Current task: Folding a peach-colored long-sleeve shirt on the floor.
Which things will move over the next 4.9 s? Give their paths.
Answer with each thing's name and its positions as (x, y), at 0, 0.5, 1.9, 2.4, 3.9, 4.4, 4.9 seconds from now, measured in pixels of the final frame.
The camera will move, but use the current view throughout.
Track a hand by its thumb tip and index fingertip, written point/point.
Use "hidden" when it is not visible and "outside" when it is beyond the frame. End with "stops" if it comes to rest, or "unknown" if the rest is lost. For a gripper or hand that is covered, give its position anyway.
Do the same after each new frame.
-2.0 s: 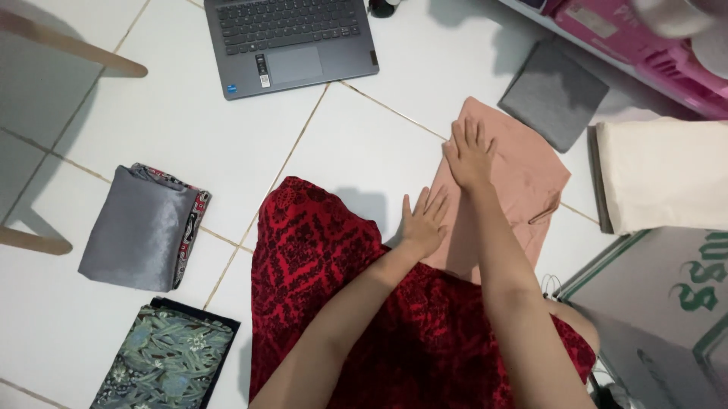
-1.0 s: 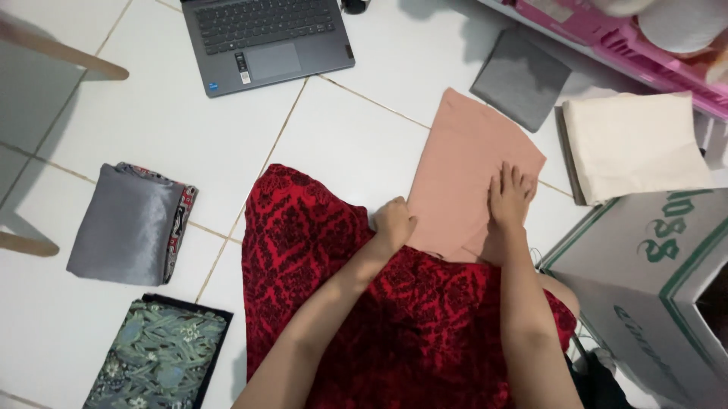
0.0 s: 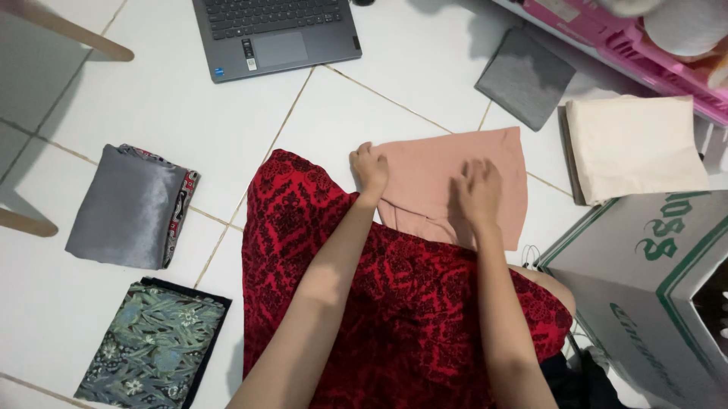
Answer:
left hand: (380, 156)/(368, 143) (411, 160)/(403, 132) (418, 175)/(411, 146) (409, 168)/(394, 139) (422, 182)/(420, 148) (425, 186)/(421, 153) (423, 186)/(420, 155)
right hand: (458, 177)/(474, 159) (432, 170)/(450, 151) (461, 160)/(479, 144) (425, 151)/(440, 128) (466, 158)/(489, 144) (445, 165)/(459, 145) (468, 172)/(484, 156)

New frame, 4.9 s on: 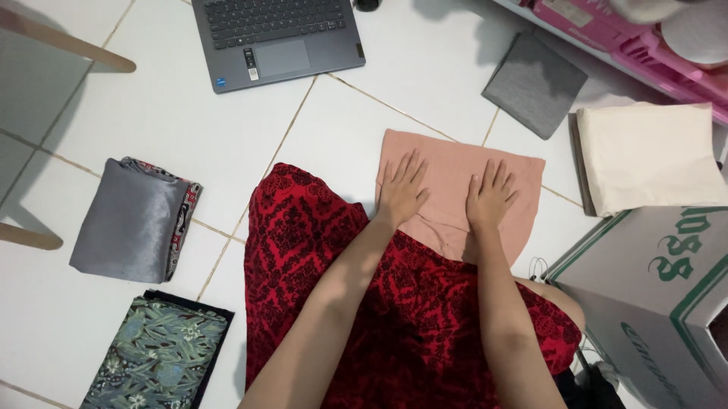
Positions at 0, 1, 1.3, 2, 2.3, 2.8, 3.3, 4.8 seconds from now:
left hand: (428, 190)/(425, 159) (429, 191)/(425, 159) (429, 190)/(425, 159) (428, 190)/(424, 159) (427, 192)/(424, 160) (423, 183)/(411, 151) (419, 176)/(406, 145) (432, 190)/(428, 156)
right hand: (474, 175)/(491, 158) (442, 168)/(456, 146) (452, 170)/(466, 148) (493, 173)/(513, 159) (463, 169)/(482, 151) (448, 173)/(461, 152) (433, 173)/(445, 151) (478, 177)/(494, 159)

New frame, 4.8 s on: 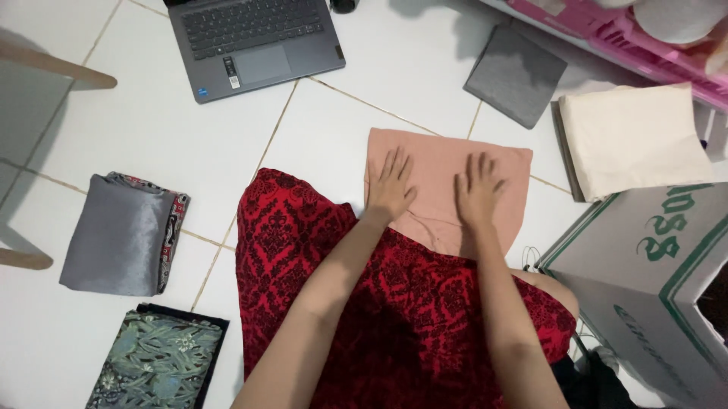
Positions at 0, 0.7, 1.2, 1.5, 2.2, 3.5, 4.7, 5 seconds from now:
left hand: (416, 188)/(411, 154) (389, 204)/(390, 182) (388, 240)/(387, 213) (392, 237)/(388, 213) (404, 217)/(399, 208) (382, 188)/(376, 190) (387, 182)/(371, 185) (387, 183)/(368, 171)
right hand: (461, 172)/(477, 152) (485, 208)/(491, 198) (485, 255)/(508, 239) (489, 249)/(510, 235) (516, 238)/(510, 224) (515, 186)/(519, 187) (486, 194)/(497, 174) (488, 193)/(502, 175)

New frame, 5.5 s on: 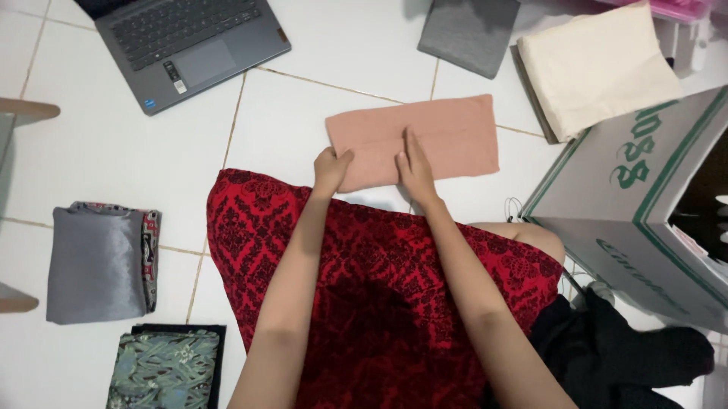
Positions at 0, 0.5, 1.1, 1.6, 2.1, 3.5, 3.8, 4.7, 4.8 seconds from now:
peach long-sleeve shirt: (414, 142) (414, 143) (419, 151) (427, 159) (439, 162) (416, 157) (418, 156) stops
left hand: (349, 151)/(340, 158) (412, 126)/(406, 121) (448, 142)/(438, 131) (455, 146)/(444, 135) (417, 139)/(407, 114) (385, 151)/(374, 160) (385, 149)/(373, 153) (392, 160)/(381, 154) (390, 159)/(379, 153)
right hand: (399, 152)/(410, 126) (402, 164)/(389, 155) (422, 163)/(414, 158) (428, 187)/(431, 180) (437, 182)/(435, 176) (445, 166)/(455, 158) (448, 167)/(460, 157) (456, 164)/(467, 159) (455, 162)/(466, 158)

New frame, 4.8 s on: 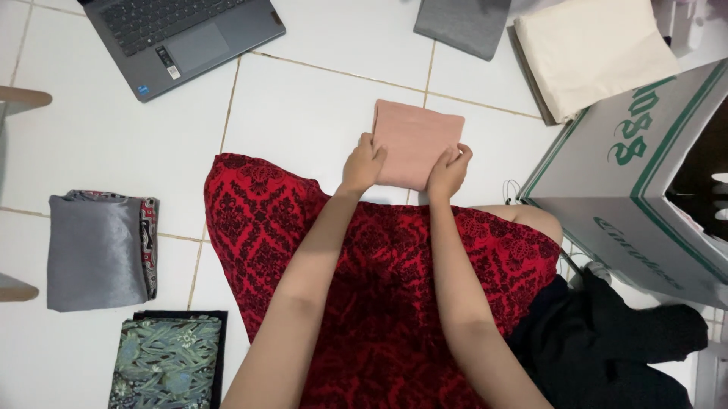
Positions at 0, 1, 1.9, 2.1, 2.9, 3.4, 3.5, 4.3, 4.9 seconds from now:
peach long-sleeve shirt: (416, 144) (412, 146) (414, 147) (413, 147) (410, 149) (411, 148) (410, 148) (408, 151) (399, 165)
left hand: (384, 147)/(373, 141) (404, 163)/(403, 135) (404, 164)/(405, 137) (404, 165)/(405, 138) (400, 163)/(396, 134) (397, 160)/(389, 125) (404, 166)/(400, 131) (409, 154)/(393, 129) (432, 143)/(429, 126)
right hand: (449, 149)/(461, 145) (446, 146)/(456, 137) (447, 122)/(465, 112) (449, 120)/(476, 110) (410, 146)/(419, 126) (410, 148)/(421, 125) (410, 147)/(420, 126) (411, 151)/(417, 129) (404, 166)/(410, 145)

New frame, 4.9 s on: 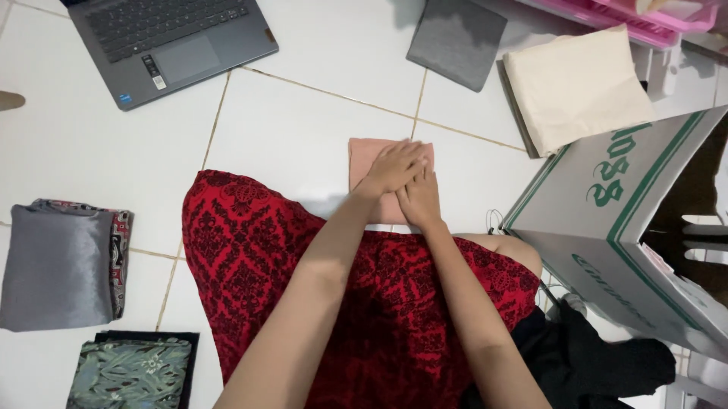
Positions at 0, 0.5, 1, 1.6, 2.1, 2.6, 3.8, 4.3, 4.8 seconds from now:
peach long-sleeve shirt: (391, 182) (390, 180) (390, 180) (378, 174) (375, 172) (364, 164) (365, 170) stops
left hand: (424, 163)/(422, 146) (420, 161)/(423, 146) (419, 161)/(422, 144) (406, 150)/(404, 133) (403, 150)/(402, 131) (391, 143)/(391, 123) (389, 149)/(389, 128) stops
right hand: (396, 183)/(403, 163) (400, 187)/(412, 169) (397, 193)/(411, 169) (415, 196)/(417, 194) (417, 204)/(418, 201) (442, 197)/(443, 189) (412, 204)/(416, 202) (403, 210)/(411, 198) (405, 210)/(410, 198)

